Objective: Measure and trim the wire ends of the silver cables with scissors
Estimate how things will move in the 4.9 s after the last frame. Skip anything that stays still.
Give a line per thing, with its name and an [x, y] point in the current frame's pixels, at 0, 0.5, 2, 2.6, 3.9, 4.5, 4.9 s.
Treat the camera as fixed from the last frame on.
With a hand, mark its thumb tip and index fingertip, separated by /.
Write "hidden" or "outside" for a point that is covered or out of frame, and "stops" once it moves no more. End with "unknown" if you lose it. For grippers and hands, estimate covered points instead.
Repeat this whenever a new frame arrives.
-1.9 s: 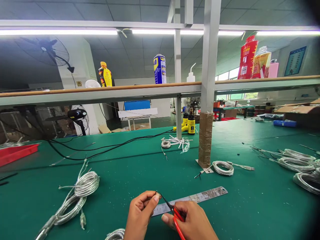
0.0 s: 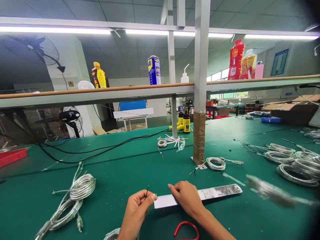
coiled silver cable: [113, 235] [113, 238] outside outside outside [109, 239] [109, 239]
left hand: [157, 192]/[156, 201] [162, 198]/[158, 209] [164, 205]/[169, 218] [161, 212]/[168, 226] [161, 206]/[160, 216] [156, 196]/[158, 204] [158, 195]/[161, 201]
right hand: [170, 183]/[178, 199] [176, 177]/[183, 194] [177, 179]/[188, 194] [175, 182]/[188, 196] [158, 202]/[158, 206] [152, 207]/[150, 213] [149, 215]/[154, 221]

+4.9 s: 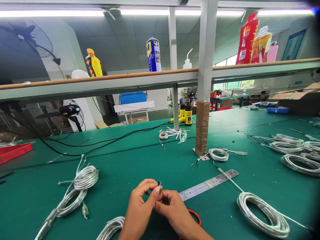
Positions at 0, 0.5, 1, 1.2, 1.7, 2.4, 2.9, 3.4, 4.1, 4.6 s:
red-handled scissors: [194, 219] [194, 219] [194, 219] [181, 227] [174, 198] [170, 198] [170, 199] [170, 198] [161, 215] hidden
coiled silver cable: [111, 229] [112, 229] [112, 228] [112, 228] [112, 226] [111, 227] [111, 228] [111, 227] [44, 213] [54, 205]
left hand: [160, 186]/[163, 191] [160, 185]/[164, 190] [154, 179]/[155, 184] [155, 179]/[157, 186] [153, 178]/[155, 184] [155, 181]/[156, 190] [156, 181]/[158, 186] [155, 181]/[157, 188] [28, 149]/[30, 153] unknown
right hand: [151, 205]/[157, 210] [150, 210]/[158, 213] [164, 218]/[165, 217] [188, 231]/[183, 228] [182, 197]/[177, 196] [160, 192]/[173, 198] [159, 194]/[174, 201] [159, 190]/[174, 201] [149, 221]/[166, 217] [150, 223]/[155, 225]

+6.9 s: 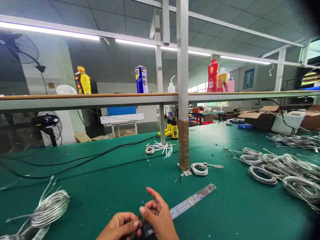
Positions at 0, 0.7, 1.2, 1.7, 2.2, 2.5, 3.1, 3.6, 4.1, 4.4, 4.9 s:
right hand: [141, 209]/[142, 192] [143, 202]/[147, 212] [142, 206]/[145, 216] [132, 222]/[131, 227] [130, 227]/[132, 233] [127, 229]/[142, 231] [140, 207]/[138, 209] [142, 204]/[142, 211] [141, 204]/[142, 212] [130, 226]/[136, 227] outside

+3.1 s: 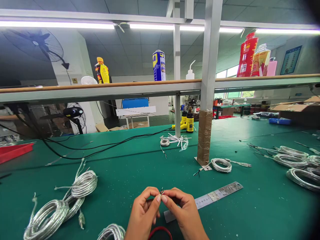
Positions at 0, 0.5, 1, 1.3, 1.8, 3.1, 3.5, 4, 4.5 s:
red-handled scissors: [161, 233] [161, 233] [161, 233] [161, 233] [153, 234] [169, 208] stops
left hand: [162, 194]/[162, 198] [165, 197]/[164, 204] [166, 195]/[163, 208] [160, 190]/[162, 197] [158, 189]/[161, 194] [154, 187]/[156, 194] stops
right hand: [163, 196]/[160, 196] [165, 192]/[164, 199] [164, 193]/[165, 199] [155, 212]/[159, 212] [161, 238]/[160, 238] [158, 209]/[174, 212] stops

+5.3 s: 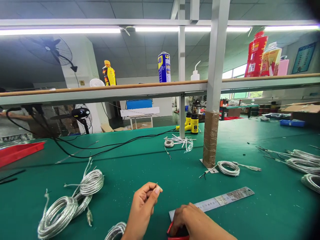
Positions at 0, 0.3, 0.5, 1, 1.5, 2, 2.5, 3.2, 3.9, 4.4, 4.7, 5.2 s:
red-handled scissors: [176, 233] outside stops
steel ruler: [214, 203] [214, 203] [214, 203] [214, 203] [214, 204] [222, 196] [222, 194] [202, 208] [200, 212] [200, 212] [200, 212] [217, 199]
coiled silver cable: [117, 232] [119, 232] [119, 232] [118, 232] [119, 232] [121, 237] stops
left hand: [160, 186]/[162, 193] [168, 194]/[168, 205] [170, 196]/[169, 207] [168, 195]/[167, 206] [168, 195]/[167, 204] [170, 198]/[169, 208] [172, 201]/[171, 212] [167, 192]/[168, 201] [164, 191]/[165, 199] [164, 189]/[164, 199] [165, 190]/[164, 198] [164, 190]/[161, 200]
right hand: [174, 236]/[172, 237] [170, 194]/[168, 197] [170, 195]/[170, 202] [176, 194]/[177, 201] [193, 216]/[193, 207] [184, 183]/[193, 200] [186, 182]/[196, 198] [174, 200]/[167, 193] [173, 201]/[165, 193] [173, 201]/[165, 193] [174, 200]/[165, 192] [184, 186]/[186, 198]

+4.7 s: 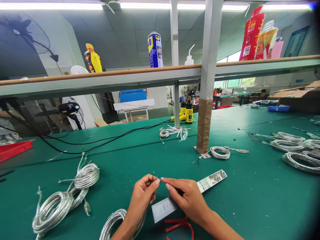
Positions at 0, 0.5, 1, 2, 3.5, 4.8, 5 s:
red-handled scissors: [178, 226] [178, 226] [178, 226] [178, 226] [178, 226] [168, 225] [173, 199]
steel ruler: [192, 193] [209, 180] [213, 178] [216, 179] [217, 187] stops
left hand: [160, 177]/[159, 184] [159, 177]/[156, 186] [164, 184]/[160, 193] [160, 177]/[164, 185] [166, 186]/[168, 192] [159, 176]/[162, 182] [158, 175]/[160, 180]
right hand: [168, 185]/[160, 179] [178, 171]/[181, 182] [179, 169]/[188, 183] [181, 169]/[190, 182] [165, 182]/[164, 183] [177, 223]/[169, 216] [180, 194]/[176, 194]

